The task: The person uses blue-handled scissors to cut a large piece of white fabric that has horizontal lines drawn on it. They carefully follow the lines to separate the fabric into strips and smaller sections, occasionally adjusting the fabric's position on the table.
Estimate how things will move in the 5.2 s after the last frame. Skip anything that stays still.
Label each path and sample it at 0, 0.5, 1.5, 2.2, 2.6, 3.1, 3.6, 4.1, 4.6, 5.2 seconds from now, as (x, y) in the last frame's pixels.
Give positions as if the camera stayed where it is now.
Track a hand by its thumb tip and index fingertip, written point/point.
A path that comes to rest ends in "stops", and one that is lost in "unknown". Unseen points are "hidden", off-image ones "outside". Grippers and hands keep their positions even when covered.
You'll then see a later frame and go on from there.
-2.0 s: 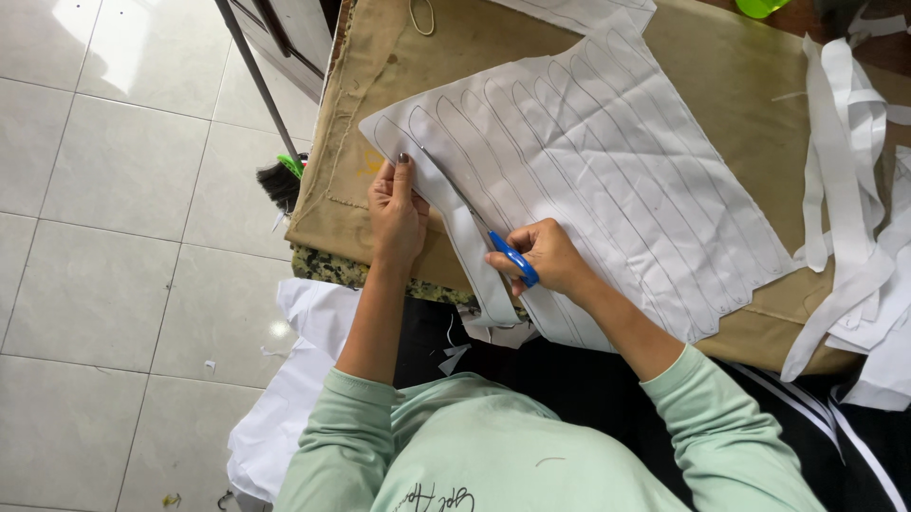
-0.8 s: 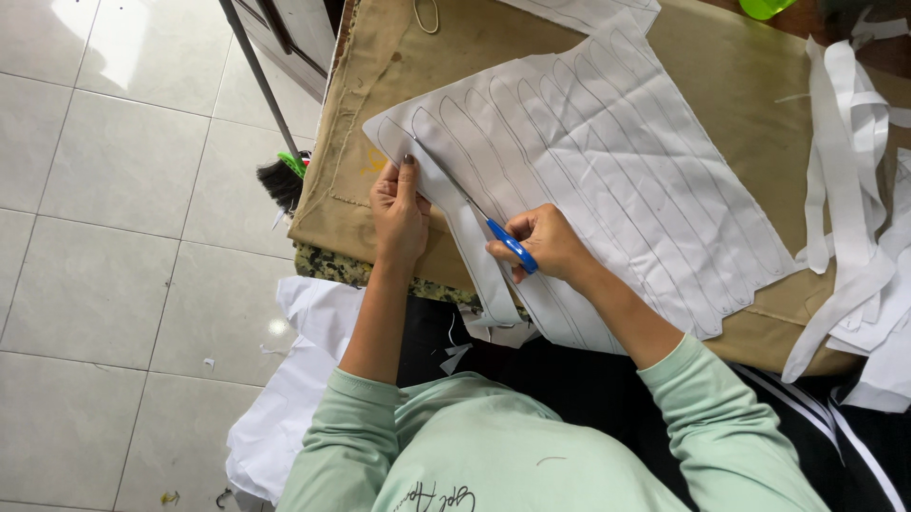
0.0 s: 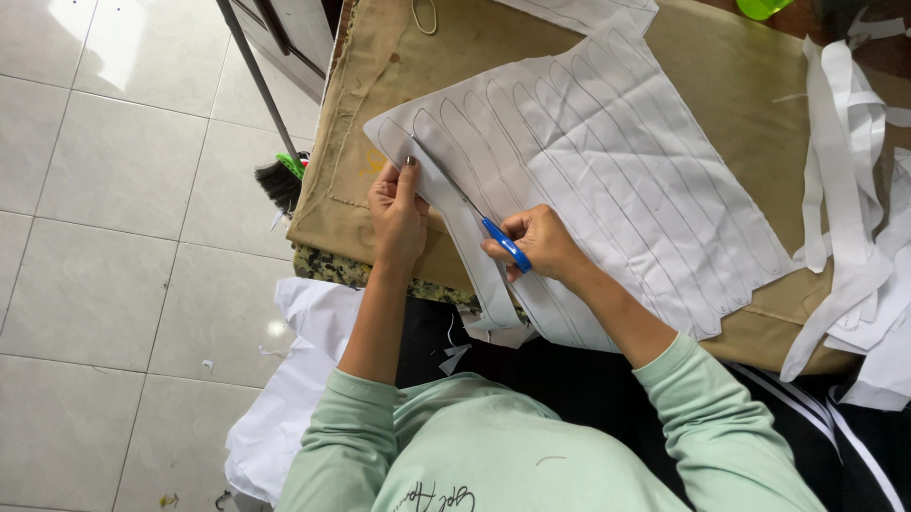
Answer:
blue-handled scissors: (477, 215) (475, 212) (472, 205) (474, 197) (475, 193) (475, 190) (475, 189) (471, 187) (464, 184) (567, 232)
long white fabric strip: (458, 225) (451, 227) (452, 227) (452, 227) (454, 227) (456, 226) (459, 225) (460, 226) (457, 225) (473, 287)
left hand: (409, 157)/(417, 145) (381, 151)/(396, 145) (383, 153)/(401, 154) (383, 143)/(403, 143) (386, 144)/(403, 142) (388, 146)/(404, 145) (391, 150)/(406, 149) (394, 153)/(409, 152) (391, 145)/(410, 146) (480, 296)/(464, 207)
right hand: (475, 253)/(506, 261) (473, 252)/(506, 261) (473, 247)/(506, 253) (480, 238)/(509, 242) (482, 235)/(510, 238) (482, 231)/(510, 233) (482, 230)/(510, 232) (480, 226)/(509, 229) (472, 225)/(501, 228) (532, 317)/(529, 277)

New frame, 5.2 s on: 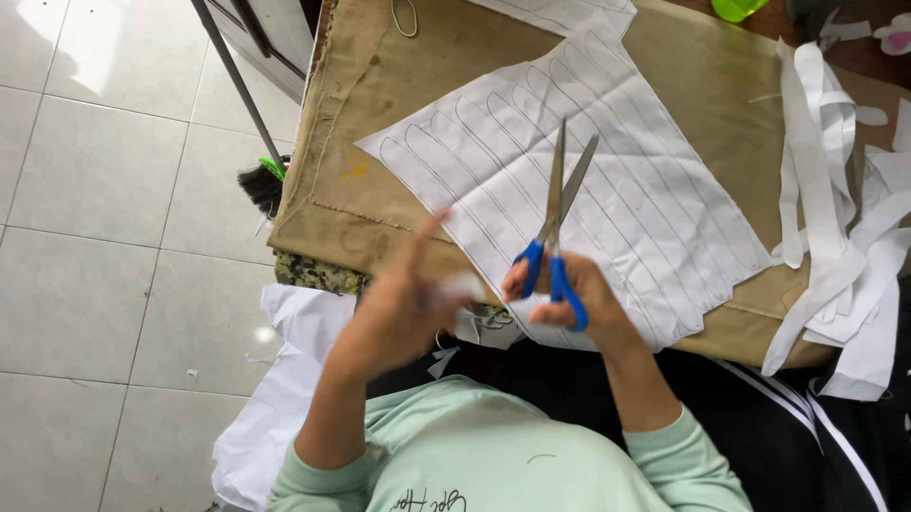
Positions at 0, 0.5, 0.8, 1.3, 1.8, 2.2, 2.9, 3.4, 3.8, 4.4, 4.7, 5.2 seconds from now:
blue-handled scissors: (551, 235) (611, 264) (554, 281) (596, 251) (526, 318) (530, 316) (531, 313) (534, 314) (534, 315) stops
long white fabric strip: (458, 292) (504, 325) (479, 341) (468, 308) (457, 247) (460, 262) (458, 268) (460, 269) (460, 269) (458, 271) stops
left hand: (465, 301)/(447, 211) (509, 400)/(515, 380) (499, 360)/(523, 329) (500, 319)/(517, 281) (480, 247)/(482, 201) (501, 260)/(504, 219) (504, 267)/(509, 224) (509, 268)/(514, 227) (509, 268)/(513, 225) (505, 273)/(510, 229) (504, 275)/(508, 231) (498, 280)/(502, 234)
right hand: (518, 320)/(515, 280) (545, 332)/(557, 319) (516, 351)/(528, 340) (522, 323)/(535, 308) (505, 382)/(513, 369) (508, 379)/(518, 366) (507, 379)/(515, 365) (510, 378)/(518, 366) (516, 366)/(524, 371) (521, 368)/(531, 375) (525, 368)/(535, 378) (531, 370)/(545, 379)

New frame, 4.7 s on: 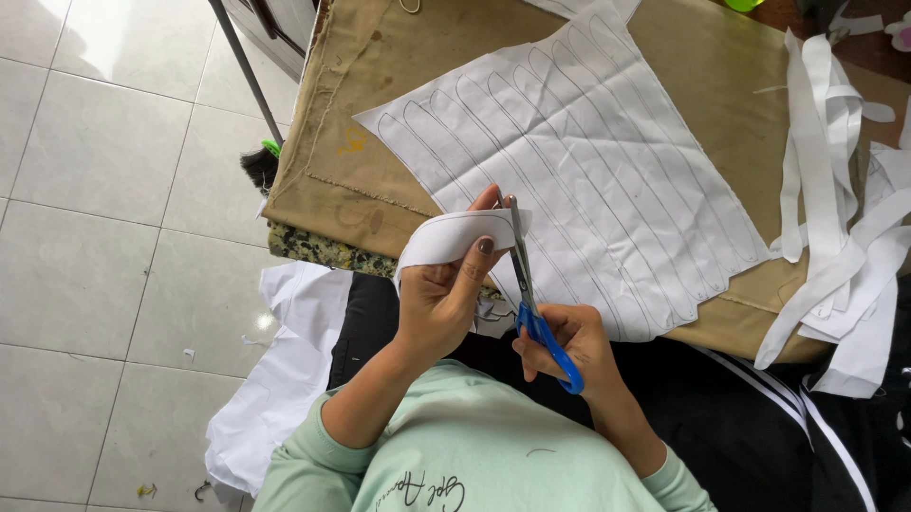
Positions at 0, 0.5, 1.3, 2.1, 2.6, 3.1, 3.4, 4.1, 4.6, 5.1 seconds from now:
blue-handled scissors: (527, 296) (528, 298) (532, 300) (554, 320) (517, 306) (523, 310) (526, 306) (526, 309) (526, 313) (532, 313)
long white fabric strip: (443, 239) (439, 238) (436, 240) (519, 70) (432, 124) (432, 137) (435, 149) (436, 150) stops
left hand: (490, 244)/(497, 200) (485, 249)/(491, 203) (479, 253)/(489, 219) (528, 150)/(487, 98) (483, 228)/(463, 178) (500, 247)/(479, 193) (506, 259)/(485, 202) (507, 265)/(485, 202) (502, 272)/(481, 208) (500, 274)/(480, 208)
right hand: (512, 345)/(521, 355) (517, 347)/(531, 357) (526, 347)/(542, 361) (532, 369)/(538, 374) (506, 347)/(525, 367) (507, 354)/(519, 372) (506, 355)/(518, 365) (512, 358)/(521, 370) (514, 356)/(525, 374) (522, 354)/(537, 371)

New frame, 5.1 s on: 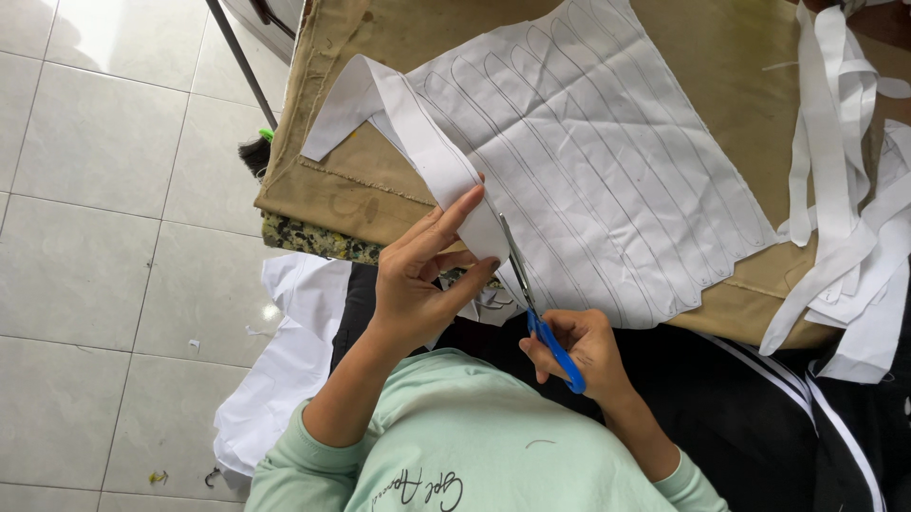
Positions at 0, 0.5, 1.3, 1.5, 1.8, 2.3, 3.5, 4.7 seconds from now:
blue-handled scissors: (530, 302) (530, 302) (516, 305) stops
long white fabric strip: (421, 139) (419, 139) (419, 140) (415, 143) (422, 152) (421, 156) (430, 166) (433, 184)
left hand: (495, 262)/(473, 194) (492, 264)/(471, 194) (472, 246)/(450, 186) (478, 251)/(452, 189) (482, 264)/(460, 205) (481, 268)/(458, 208) (492, 279)/(467, 216) (470, 261)/(450, 206)
right hand: (519, 343)/(535, 359) (520, 341)/(541, 360) (512, 346)/(532, 365) (508, 353)/(527, 369) (508, 353)/(524, 366) (505, 349)/(521, 365) (503, 344)/(517, 361) (502, 351)/(517, 364)

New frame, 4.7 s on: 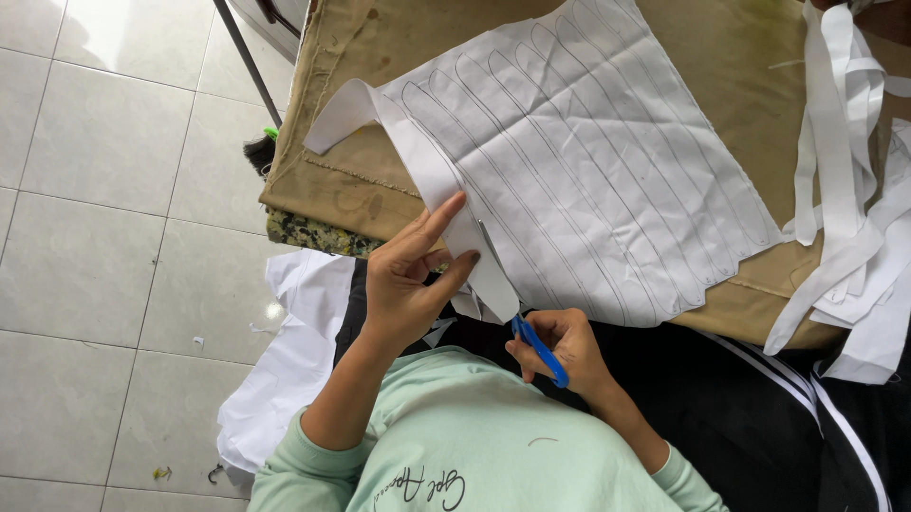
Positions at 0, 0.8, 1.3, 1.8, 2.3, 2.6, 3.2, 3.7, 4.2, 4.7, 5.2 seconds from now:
long white fabric strip: (437, 179) (442, 186) (449, 193) (450, 195) (446, 193) (436, 171) (445, 188) (447, 188) (458, 201) (458, 200) (462, 207)
left hand: (473, 257)/(453, 201) (477, 265)/(457, 206) (487, 273)/(469, 213) (492, 278)/(471, 213) (484, 276)/(459, 206) (455, 236)/(442, 183) (473, 254)/(453, 199) (471, 259)/(453, 208) (479, 268)/(464, 218) (481, 269)/(464, 218) (488, 276)/(472, 223)
right hand: (505, 347)/(520, 360) (503, 344)/(518, 359) (502, 338)/(511, 353) (500, 341)/(508, 349) (496, 340)/(509, 351) (495, 344)/(512, 360) (496, 343)/(514, 359) (496, 340)/(514, 359) (496, 338)/(512, 353) stops

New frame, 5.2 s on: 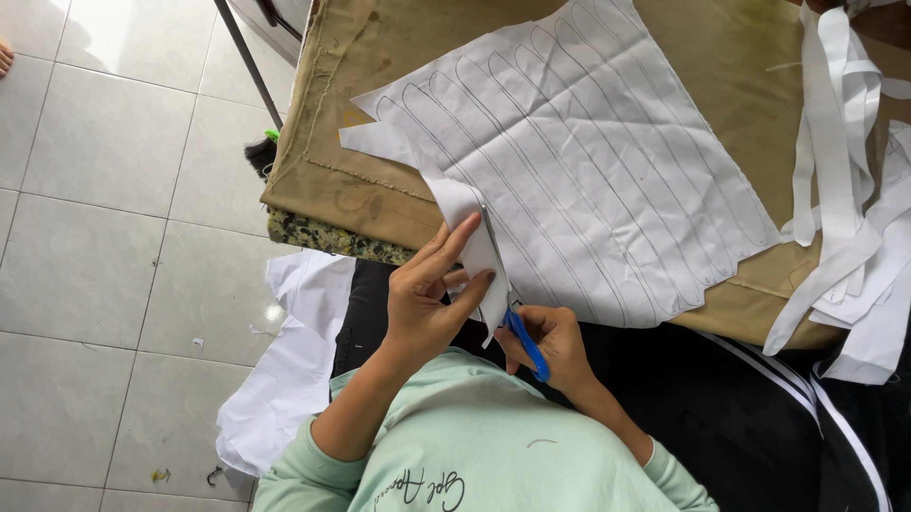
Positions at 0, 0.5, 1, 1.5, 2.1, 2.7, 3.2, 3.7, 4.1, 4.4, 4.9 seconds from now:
blue-handled scissors: (507, 296) (503, 296) (505, 297) (509, 302) (506, 299) (509, 294) (505, 293) (513, 290) (515, 288) (514, 299) (528, 300)
long white fabric strip: (461, 206) (455, 215) (450, 195) (463, 209) (467, 218) (476, 228) (478, 230) (487, 233) (490, 231) (478, 220) (500, 202)
left hand: (487, 275)/(471, 222) (468, 261)/(453, 204) (465, 238)/(454, 191) (477, 249)/(459, 196) (480, 253)/(462, 202) (488, 261)/(473, 212) (487, 263)/(475, 215) (497, 269)/(485, 219) (501, 270)/(490, 219) (491, 249)/(482, 192) (507, 235)/(495, 181)
right hand: (492, 332)/(509, 354) (493, 336)/(512, 356) (497, 336)/(516, 356) (499, 342)/(514, 358) (493, 338)/(509, 355) (493, 335)/(507, 353) (493, 334)/(508, 356) (498, 330)/(511, 350) (504, 330)/(518, 350) (505, 334)/(524, 354) (515, 336)/(530, 355)

